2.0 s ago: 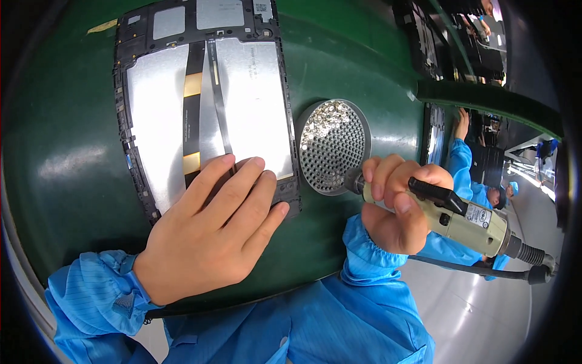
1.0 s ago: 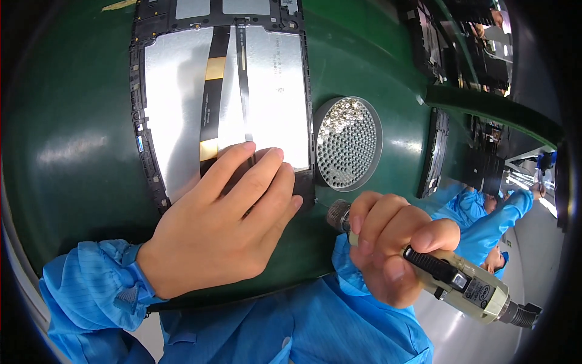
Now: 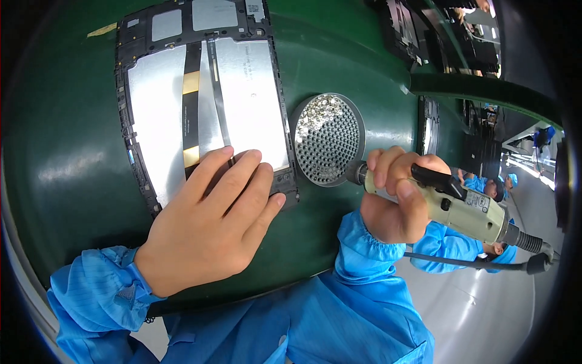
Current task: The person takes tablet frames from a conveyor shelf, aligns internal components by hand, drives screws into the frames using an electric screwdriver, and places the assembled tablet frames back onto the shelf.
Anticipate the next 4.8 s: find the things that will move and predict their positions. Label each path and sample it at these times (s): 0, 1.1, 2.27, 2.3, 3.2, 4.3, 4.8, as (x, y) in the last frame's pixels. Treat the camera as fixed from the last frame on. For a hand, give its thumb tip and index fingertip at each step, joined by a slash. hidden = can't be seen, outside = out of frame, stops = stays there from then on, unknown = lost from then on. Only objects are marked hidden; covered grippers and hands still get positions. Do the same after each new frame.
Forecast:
pale green electric screwdriver: (452, 207) (397, 313) (441, 258) (443, 255) (455, 207) (433, 168) (429, 167)
black and silver tablet frame: (204, 102) (192, 109) (195, 119) (194, 119) (230, 114) hidden hidden
black and silver tablet frame: (402, 32) (402, 32) (402, 32) (402, 32) (402, 32) outside (487, 107)
left hand: (249, 218)/(270, 200) (235, 228)/(245, 213) (248, 222)/(256, 202) (246, 223)/(253, 203) (230, 222)/(239, 210) (317, 15)/outside (215, 92)/(253, 58)
right hand: (406, 190)/(433, 156) (336, 302)/(386, 274) (410, 255)/(443, 223) (413, 251)/(445, 219) (434, 198)/(455, 174) (412, 157)/(429, 147) (406, 157)/(426, 145)

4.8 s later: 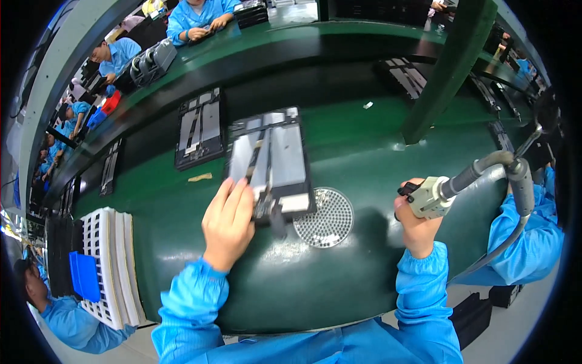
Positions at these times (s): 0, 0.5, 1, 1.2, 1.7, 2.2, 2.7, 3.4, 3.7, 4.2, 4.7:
pale green electric screwdriver: (426, 198) (431, 194) (428, 198) (428, 200) (421, 218) (364, 228) (357, 226) (302, 268) (293, 267) (291, 266) (332, 229)
black and silver tablet frame: (268, 166) (240, 232) (239, 236) (239, 234) (240, 229) (243, 215) (248, 221) (248, 227) stops
left hand: (244, 207)/(249, 190) (244, 293)/(252, 274) (271, 291)/(268, 285) (271, 288)/(271, 280) (270, 289)/(270, 281) (280, 274)/(291, 260) (284, 282)/(297, 269) stops
right hand: (395, 203)/(410, 183) (394, 198)/(404, 179) (394, 199)/(399, 182) (396, 200)/(400, 181) (396, 215)/(401, 187) (345, 236)/(351, 205) (343, 236)/(348, 206) (300, 281)/(303, 254) (290, 280)/(296, 255) (289, 278)/(293, 255) (327, 234)/(332, 199)

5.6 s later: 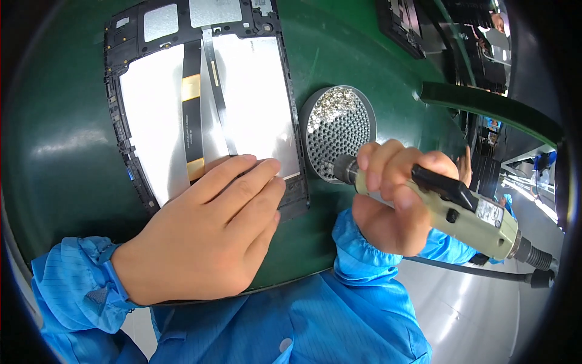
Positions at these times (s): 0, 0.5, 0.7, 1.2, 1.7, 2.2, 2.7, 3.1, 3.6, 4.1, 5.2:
pale green electric screwdriver: (444, 211) (400, 326) (395, 321) (397, 317) (452, 250) (449, 242) (448, 238) (446, 233) (469, 217) (460, 186) (450, 174)
black and silver tablet frame: (400, 25) (400, 25) (400, 25) (400, 25) (400, 25) (400, 25) (400, 25) (400, 25) (400, 25) (400, 25) (243, 147)
left hand: (257, 232)/(269, 212) (246, 236)/(243, 230) (246, 238)/(246, 229) (258, 236)/(261, 226) (261, 227)/(268, 216) (250, 235)/(256, 229) (254, 236)/(256, 226) (251, 237)/(253, 232) (233, 249)/(251, 226) outside (179, 243)/(177, 225)
right hand: (407, 200)/(444, 156) (337, 331)/(384, 305) (334, 318)/(383, 287) (325, 308)/(368, 293) (421, 242)/(455, 210) (419, 235)/(447, 204) (418, 233)/(448, 201) (420, 236)/(447, 201) (450, 206)/(472, 175) (438, 175)/(459, 145) (430, 165)/(444, 140)

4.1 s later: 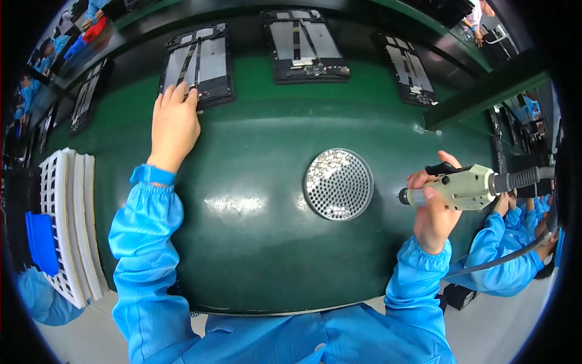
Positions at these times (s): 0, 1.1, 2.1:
black and silver tablet frame: (197, 66) (180, 69) (180, 69)
black and silver tablet frame: (303, 45) (245, 188) (249, 184)
left hand: (195, 105)/(198, 88) (224, 246)/(223, 232) (288, 263)/(295, 245)

